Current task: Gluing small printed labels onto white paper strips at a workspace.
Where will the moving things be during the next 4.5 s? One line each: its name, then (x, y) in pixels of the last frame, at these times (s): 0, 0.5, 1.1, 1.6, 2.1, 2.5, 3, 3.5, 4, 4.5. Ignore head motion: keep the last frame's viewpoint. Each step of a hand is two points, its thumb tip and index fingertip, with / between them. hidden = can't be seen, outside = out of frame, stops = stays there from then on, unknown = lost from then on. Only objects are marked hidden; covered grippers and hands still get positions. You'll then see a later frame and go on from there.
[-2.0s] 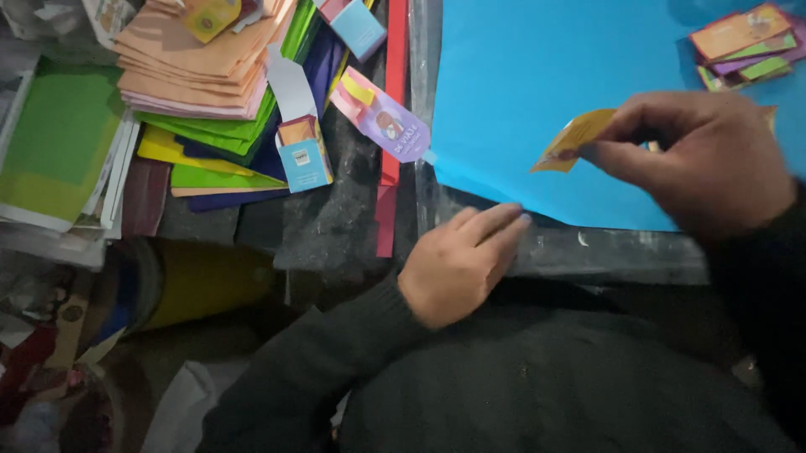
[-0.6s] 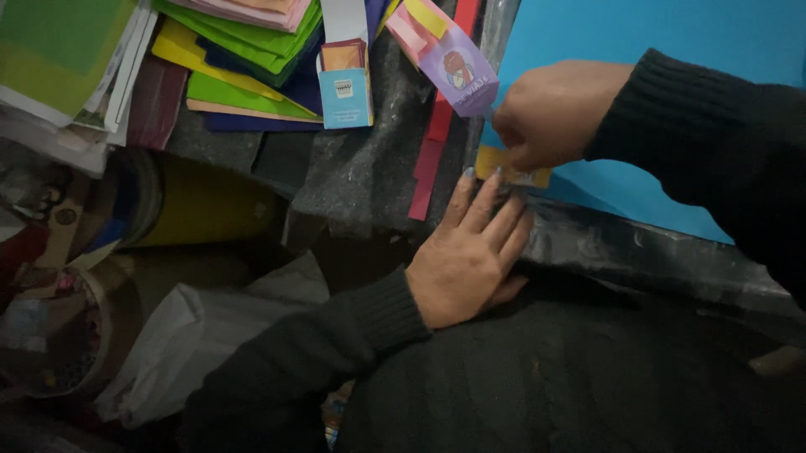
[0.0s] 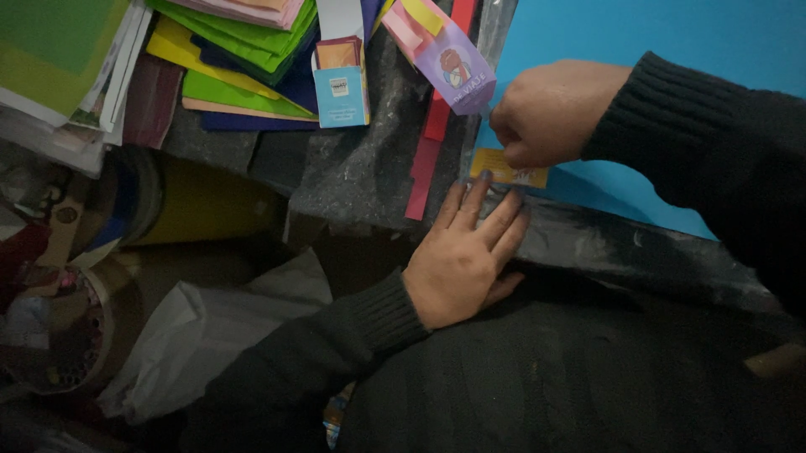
yellow printed label: (509, 169) (511, 171) (514, 170) (516, 170) (517, 170) (524, 172) (524, 171) (524, 172) (520, 163) (552, 167)
left hand: (516, 282)/(525, 211) (516, 281)/(524, 214) (515, 282)/(529, 216) (517, 282)/(530, 217) (516, 282)/(528, 214) (525, 277)/(506, 179) (526, 280)/(526, 194) (522, 276)/(529, 196) (524, 273)/(530, 195) (520, 281)/(532, 176)
right hand: (513, 157)/(527, 142) (510, 158)/(526, 146) (511, 162)/(523, 150) (510, 153)/(519, 145) (512, 151)/(516, 146) (516, 154)/(524, 146) (515, 153)/(522, 144) (513, 153)/(518, 145) (524, 252)/(517, 180) (522, 284)/(542, 185)

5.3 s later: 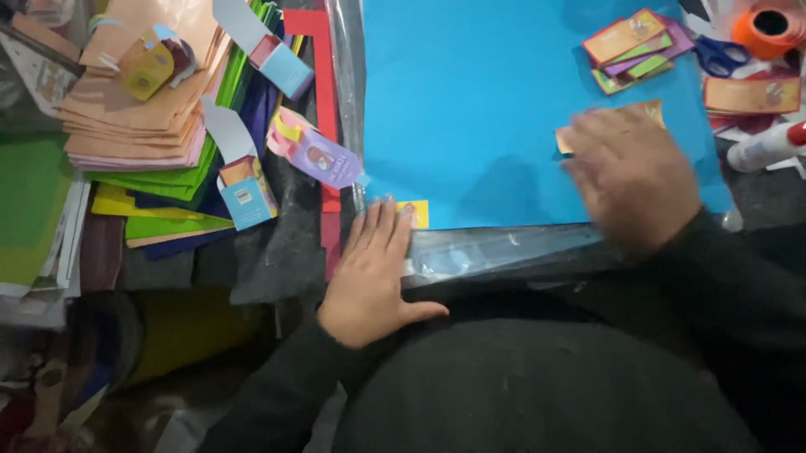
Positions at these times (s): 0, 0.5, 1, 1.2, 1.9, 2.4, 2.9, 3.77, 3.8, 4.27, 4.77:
orange label with white back: (567, 140) (567, 140) (567, 140) (567, 140) (567, 140) (567, 140) (583, 150) (525, 199) stops
white glue bottle with red nozzle: (766, 147) (766, 147) (766, 147) (766, 147) (766, 147) (766, 147) (766, 147) (766, 147) (766, 147) (766, 147) (762, 165)
left hand: (443, 310)/(406, 210) (475, 275)/(455, 221) (452, 247)/(440, 209) (451, 253)/(436, 211) (448, 245)/(436, 216) (451, 236)/(434, 216) (457, 240)/(441, 224) (508, 289)/(490, 212) (508, 289)/(489, 212) (508, 299)/(490, 214) (510, 303)/(495, 218)
right hand: (561, 178)/(563, 139) (602, 187)/(599, 156) (607, 209)/(622, 158) (618, 189)/(620, 156) (644, 194)/(648, 163) (639, 201)/(638, 176) (620, 164)/(621, 152) (651, 207)/(664, 201) (691, 211)/(705, 224) (748, 180)/(766, 173) (702, 206)/(714, 132)

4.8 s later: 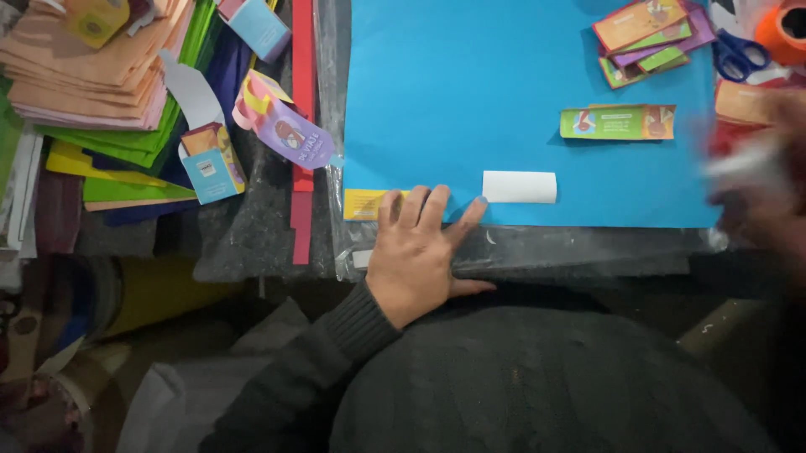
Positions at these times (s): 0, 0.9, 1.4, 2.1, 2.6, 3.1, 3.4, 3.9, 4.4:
white glue bottle with red nozzle: (749, 161) (527, 147) (527, 146) (539, 143) (526, 152) (529, 157) (533, 155) stops
right hand: (688, 200)/(710, 124) (502, 165)/(514, 147) (501, 166)/(514, 147) (508, 163)/(526, 140) (500, 172)/(510, 152) (509, 177)/(518, 155) (508, 179)/(517, 156) (507, 183)/(517, 158) (517, 181)/(527, 160)

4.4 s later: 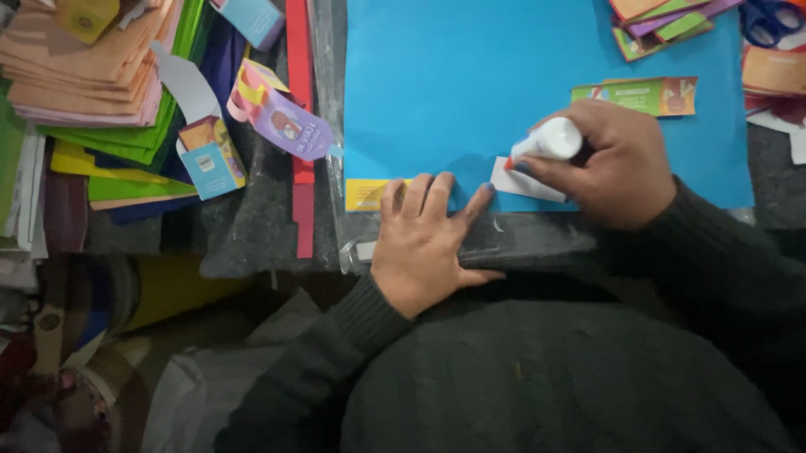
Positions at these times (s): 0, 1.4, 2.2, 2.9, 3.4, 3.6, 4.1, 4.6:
white glue bottle with red nozzle: (547, 143) (622, 153) (551, 162) (530, 161) (551, 165) (575, 170) (585, 172) (592, 175)
right hand: (525, 167)/(536, 145) (596, 173)/(605, 152) (526, 188)/(541, 165) (510, 188)/(520, 154) (525, 190)/(540, 167) (547, 193)/(559, 170) (566, 196)/(574, 161) (569, 195)/(578, 171)

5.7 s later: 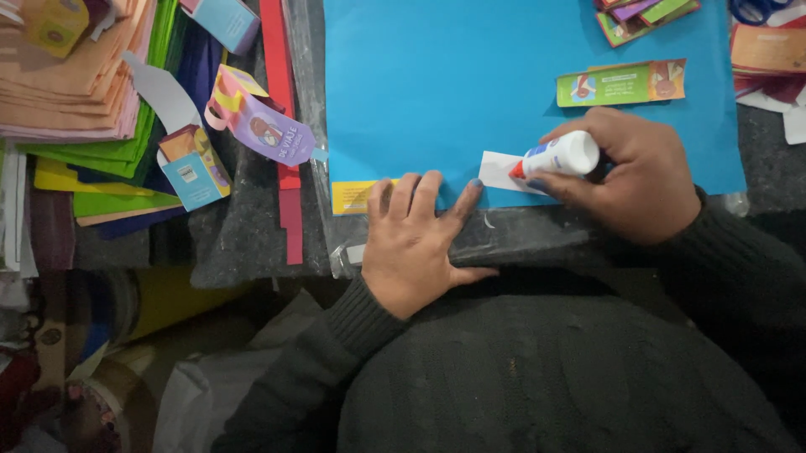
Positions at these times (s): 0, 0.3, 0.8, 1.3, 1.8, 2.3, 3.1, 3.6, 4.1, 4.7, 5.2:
white glue bottle with red nozzle: (559, 157) (578, 158) (599, 159) (542, 162) (570, 152) (612, 150) (554, 164) (643, 146) (651, 153) (727, 125) (761, 113)
left hand: (492, 272)/(473, 184) (492, 274)/(474, 185) (494, 276)/(473, 187) (489, 276)/(473, 188) (490, 273)/(472, 186) (485, 274)/(473, 187) (487, 274)/(471, 185) (486, 275)/(467, 188) (480, 271)/(465, 185) (465, 260)/(434, 179) (559, 128)/(551, 134)
right hand: (539, 182)/(550, 148) (550, 182)/(567, 158) (573, 187)/(584, 157) (522, 188)/(533, 157) (544, 185)/(559, 151) (590, 186)/(599, 145) (535, 183)/(543, 157) (627, 168)/(633, 139) (649, 178)/(654, 137) (714, 142)/(746, 111) (747, 128)/(772, 100)

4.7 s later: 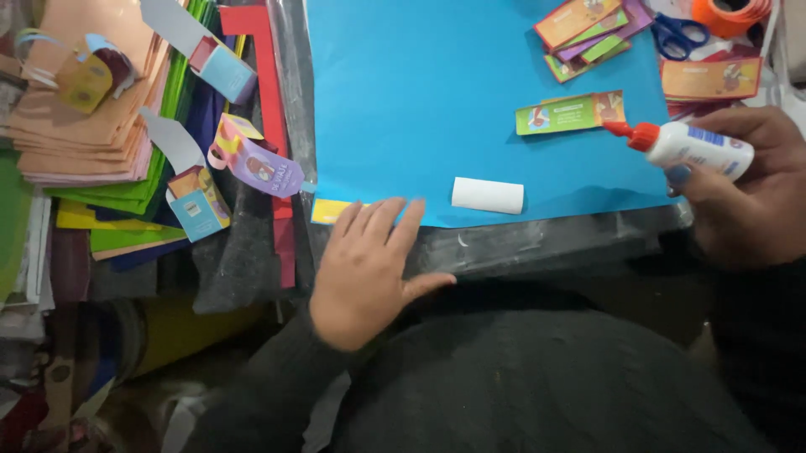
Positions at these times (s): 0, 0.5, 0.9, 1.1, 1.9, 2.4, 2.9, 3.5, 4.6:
white glue bottle with red nozzle: (690, 147) (722, 136) (732, 145) (726, 144) (730, 138) (686, 152) (676, 154) (624, 143) (635, 156)
green label with white back: (557, 116) (570, 111) (567, 111) (563, 112) (578, 147) (586, 163) stops
yellow-orange label with white back: hidden hidden hidden (574, 112) (560, 138) (539, 123) (526, 137) stops
left hand: (448, 278)/(416, 202) (534, 154)/(528, 159) (524, 138)/(519, 143) (525, 125)/(522, 129) (562, 160)/(548, 139) (522, 126)/(515, 107) (558, 297)/(551, 245) (555, 258)/(547, 243) (560, 259)/(558, 242)
right hand: (679, 163)/(707, 135) (710, 149)/(732, 124) (722, 157)/(746, 131) (711, 158)/(737, 125) (717, 153)/(739, 127) (678, 172)/(690, 134) (654, 165)/(674, 169) (598, 158)/(609, 146) (607, 172)/(632, 160)

